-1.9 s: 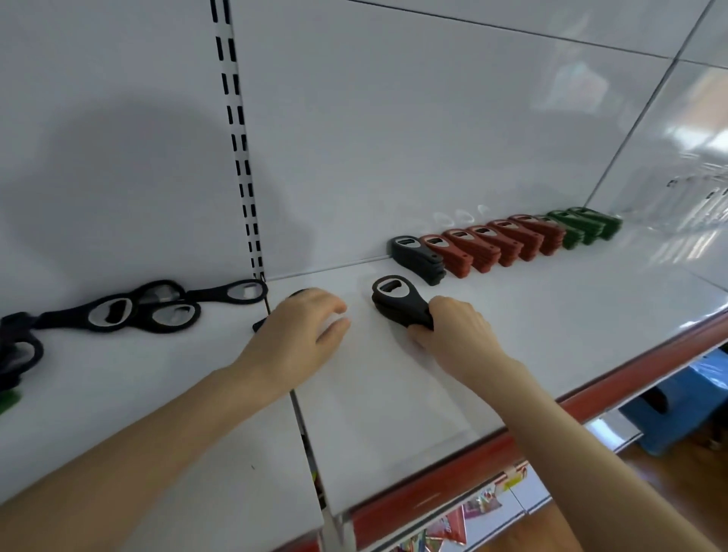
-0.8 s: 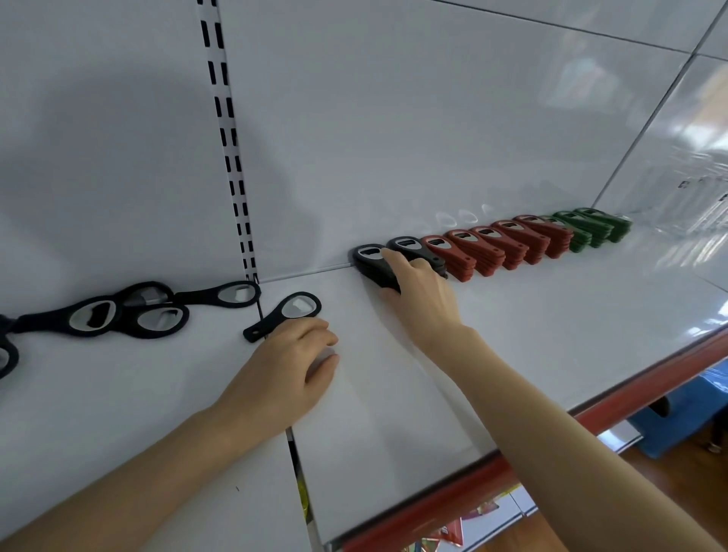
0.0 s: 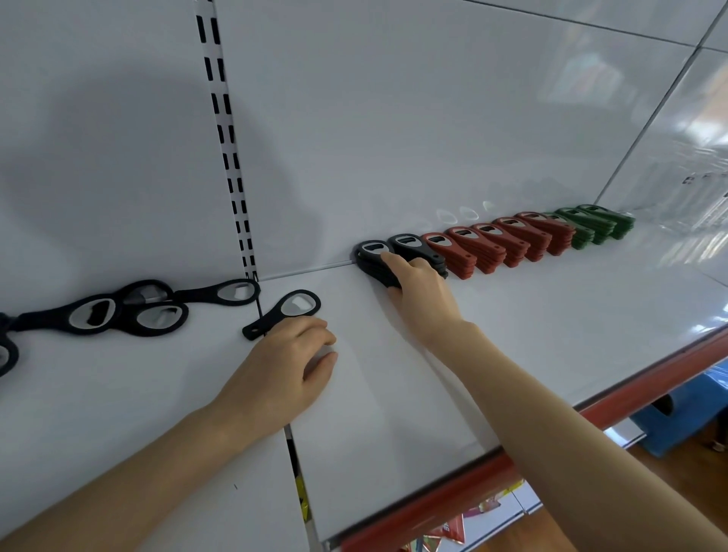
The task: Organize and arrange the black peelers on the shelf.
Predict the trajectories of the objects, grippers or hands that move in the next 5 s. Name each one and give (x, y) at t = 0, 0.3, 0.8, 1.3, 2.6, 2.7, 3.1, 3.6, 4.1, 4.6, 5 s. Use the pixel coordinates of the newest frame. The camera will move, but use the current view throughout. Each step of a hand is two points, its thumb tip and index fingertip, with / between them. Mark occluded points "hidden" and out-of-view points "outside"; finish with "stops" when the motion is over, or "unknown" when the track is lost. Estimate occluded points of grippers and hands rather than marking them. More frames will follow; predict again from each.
black bottle opener: (282, 313) (282, 313) (282, 313) (282, 313) (286, 312) (286, 312) (143, 337) outside hidden hidden hidden
black bottle opener: (220, 293) (220, 293) (220, 293) (220, 293) (220, 293) (220, 293) (226, 296) (202, 315) outside hidden hidden
black bottle opener: (149, 319) (149, 319) (149, 319) (149, 319) (149, 319) (149, 319) (149, 319) (149, 319) (141, 314) outside outside
left hand: (333, 352)/(330, 349) (334, 351)/(331, 349) (334, 352)/(331, 349) (334, 352)/(330, 349) (293, 306)/(273, 309) (290, 316)/(267, 320) (144, 354)/(147, 365) outside outside outside outside
right hand: (400, 283)/(380, 250) (392, 266)/(392, 261) (393, 289)/(388, 258) (400, 285)/(390, 257) (393, 264)/(390, 250) (382, 268)/(377, 261) (253, 281)/(271, 287) (228, 277)/(227, 279) (137, 320)/(145, 298) outside (75, 332)/(91, 310)

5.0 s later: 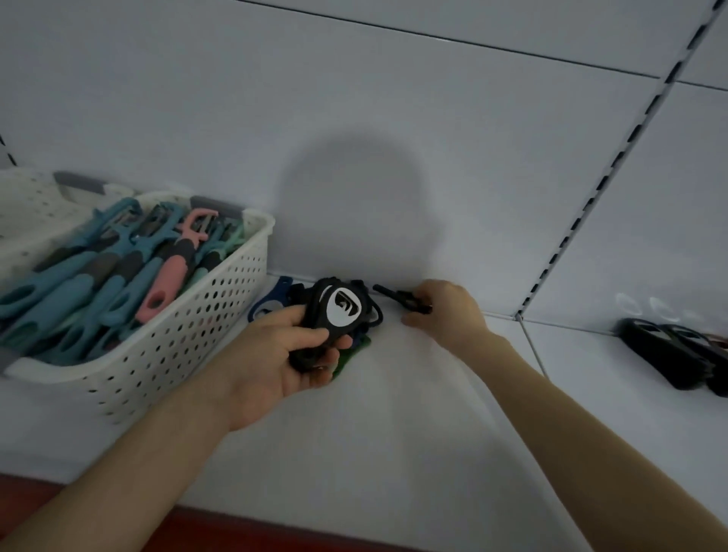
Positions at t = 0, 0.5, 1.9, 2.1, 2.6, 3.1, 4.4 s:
stack of black bottle openers: (328, 322) (371, 323) (360, 321) (361, 319) (358, 307) (367, 335) (287, 373)
black bottle opener: (403, 298) (399, 329) (368, 315) (370, 314) (368, 301) hidden hidden
black bottle opener: hidden hidden (426, 299) (422, 298) (415, 282) (372, 322) hidden
left hand: (331, 334)/(352, 314) (386, 309)/(400, 320) (367, 329)/(372, 308) (369, 328)/(375, 309) (369, 309)/(372, 298) (387, 351)/(392, 321) (310, 385)/(321, 362)
right hand: (403, 311)/(411, 299) (404, 321)/(398, 313) (458, 283)/(453, 286) (447, 289)/(450, 287) (437, 282)/(440, 278) (366, 270)/(345, 272) (300, 318)/(293, 318)

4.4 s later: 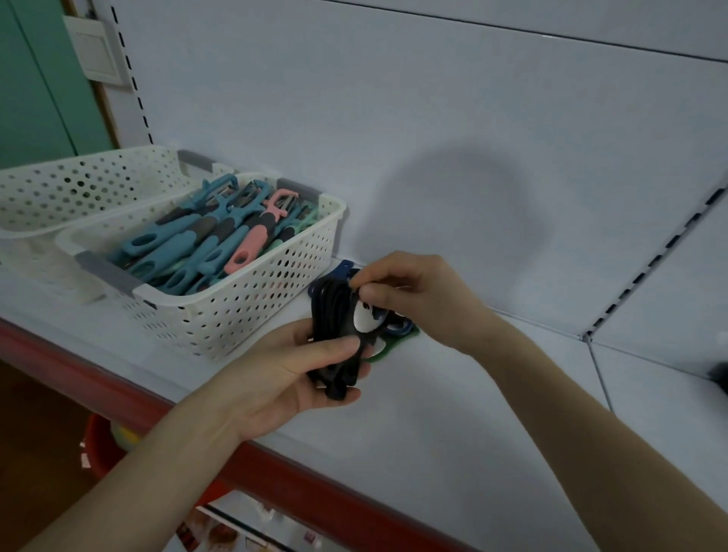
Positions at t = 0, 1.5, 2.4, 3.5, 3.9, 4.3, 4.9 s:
stack of black bottle openers: (339, 338) (376, 350) (463, 389) (468, 390) (510, 365) (551, 393) (564, 356)
left hand: (357, 351)/(370, 336) (361, 362)/(411, 356) (464, 417)/(461, 380) (457, 391)/(461, 340) (503, 383)/(518, 376) (564, 381)/(548, 369) (553, 327)/(547, 335)
right hand: (357, 292)/(351, 289) (459, 310)/(451, 306) (482, 354)/(475, 360) (476, 399)/(465, 349) (565, 347)/(529, 331) (566, 369)/(558, 347) (568, 375)/(597, 361)

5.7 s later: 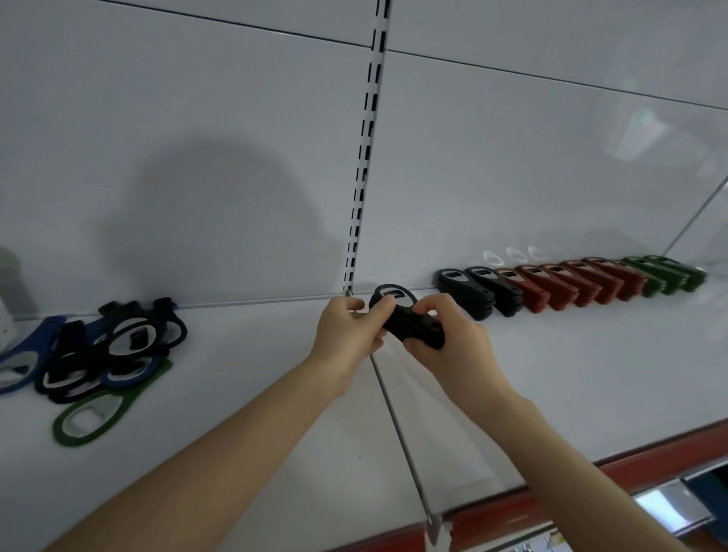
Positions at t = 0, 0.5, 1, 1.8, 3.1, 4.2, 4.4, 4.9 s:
stack of black bottle openers: (406, 318) (422, 293) (420, 295) (421, 294) (420, 292) (420, 292) (425, 292) (433, 293)
left hand: (389, 297)/(367, 303) (361, 351)/(334, 340) (358, 350)/(329, 346) (360, 351)/(331, 342) (361, 352)/(332, 339) (366, 352)/(337, 328) (357, 333)/(338, 319) (118, 445)/(123, 441)
right hand: (411, 335)/(410, 314) (440, 305)/(437, 285) (430, 316)/(422, 283) (438, 301)/(432, 285) (440, 296)/(437, 290) (438, 309)/(433, 290) (440, 296)/(442, 274) (231, 309)/(225, 306)

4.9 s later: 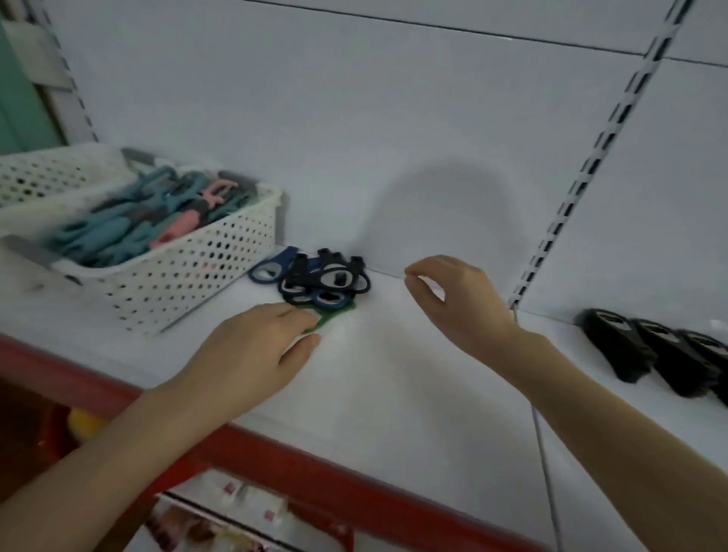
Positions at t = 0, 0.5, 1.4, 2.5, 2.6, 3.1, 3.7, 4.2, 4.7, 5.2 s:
stack of black bottle openers: hidden hidden hidden (256, 302) (264, 294) (261, 299) (263, 298) (262, 300) (263, 306) (299, 296)
black bottle opener: (334, 274) (329, 270) (230, 297) hidden hidden hidden hidden hidden hidden hidden
black bottle opener: hidden hidden hidden hidden hidden (350, 265) (274, 289) hidden hidden hidden
black bottle opener: hidden hidden (346, 281) (346, 281) (346, 281) (346, 281) (352, 272) (296, 291) (279, 287) hidden
left hand: (317, 338)/(312, 341) (231, 324)/(239, 315) (223, 275)/(243, 287) (259, 260)/(286, 278) (269, 283)/(282, 280) (268, 315)/(284, 285) (275, 298)/(286, 280) (266, 255)/(299, 275) (255, 268)/(296, 274) (307, 294)/(328, 287)
right hand: (410, 274)/(403, 271) (344, 264)/(345, 259) (342, 237)/(346, 225) (275, 288)/(268, 275) (277, 260)/(283, 253) (367, 248)/(363, 246) (343, 274)/(370, 271) (310, 282)/(298, 271) (289, 275)/(274, 255) (300, 239)/(294, 240)

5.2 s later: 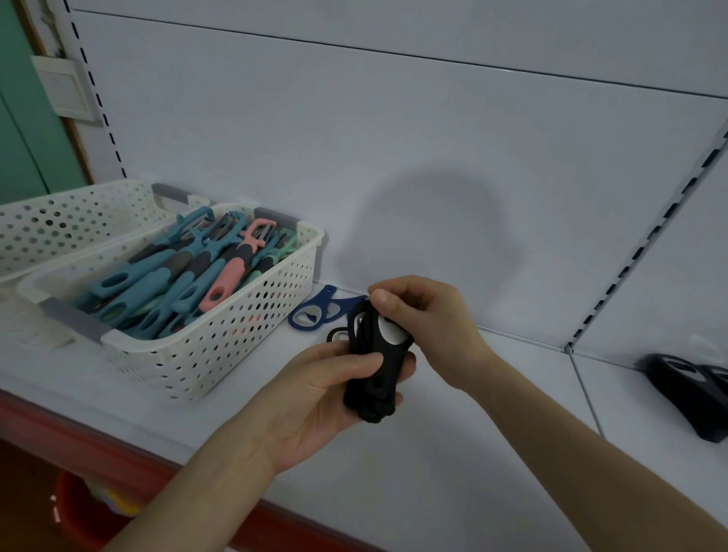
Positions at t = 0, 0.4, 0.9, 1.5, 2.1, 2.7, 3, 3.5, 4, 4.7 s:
stack of black bottle openers: (375, 361) (377, 341) (375, 331) (384, 355) (386, 375) (475, 395) (513, 388) (603, 396) (635, 383) (631, 377)
left hand: (392, 365)/(406, 349) (400, 375)/(403, 361) (386, 374)/(399, 336) (381, 401)/(403, 383) (375, 436)/(404, 442) (451, 357)/(453, 348) (487, 360)/(491, 355) (575, 364)/(581, 364) (557, 403)/(534, 362) (544, 398)/(533, 360)
right hand: (370, 294)/(367, 297) (383, 276)/(373, 281) (368, 287)/(364, 284) (362, 304)/(358, 288) (421, 334)/(395, 323) (485, 342)/(492, 342) (511, 405)/(523, 400) (608, 426)/(604, 407) (651, 397)/(649, 382) (648, 405)/(631, 382)

